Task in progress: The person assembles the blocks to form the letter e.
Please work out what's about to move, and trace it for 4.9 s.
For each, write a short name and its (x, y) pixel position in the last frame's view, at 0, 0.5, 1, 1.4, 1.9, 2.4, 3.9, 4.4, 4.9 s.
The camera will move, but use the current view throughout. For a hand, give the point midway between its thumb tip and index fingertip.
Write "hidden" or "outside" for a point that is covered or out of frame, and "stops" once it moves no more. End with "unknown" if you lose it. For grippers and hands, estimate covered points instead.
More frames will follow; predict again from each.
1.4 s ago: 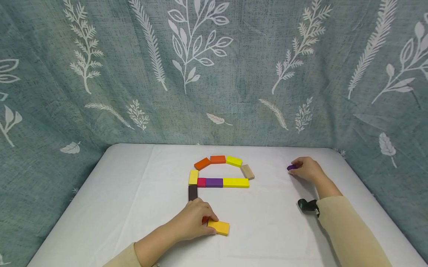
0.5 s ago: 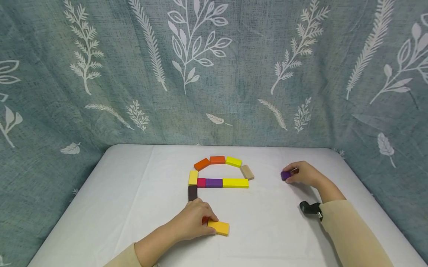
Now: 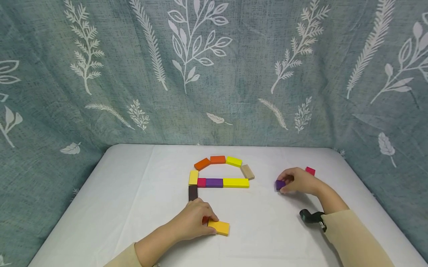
small purple square block: (280, 185) (262, 199) (244, 216) (236, 225) stops
right hand: (281, 184) (266, 199) (247, 214) (241, 222) (240, 225) (239, 226) (253, 201) (290, 167) (306, 161)

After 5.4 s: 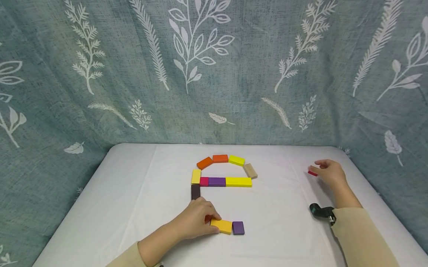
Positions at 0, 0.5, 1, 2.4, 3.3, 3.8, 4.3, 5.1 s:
small pink-red square block: (313, 171) (313, 171) (310, 172) (298, 179) (272, 202) (260, 218) (253, 226) (250, 227)
right hand: (314, 164) (313, 166) (309, 169) (297, 176) (273, 199) (262, 214) (255, 223) (252, 224)

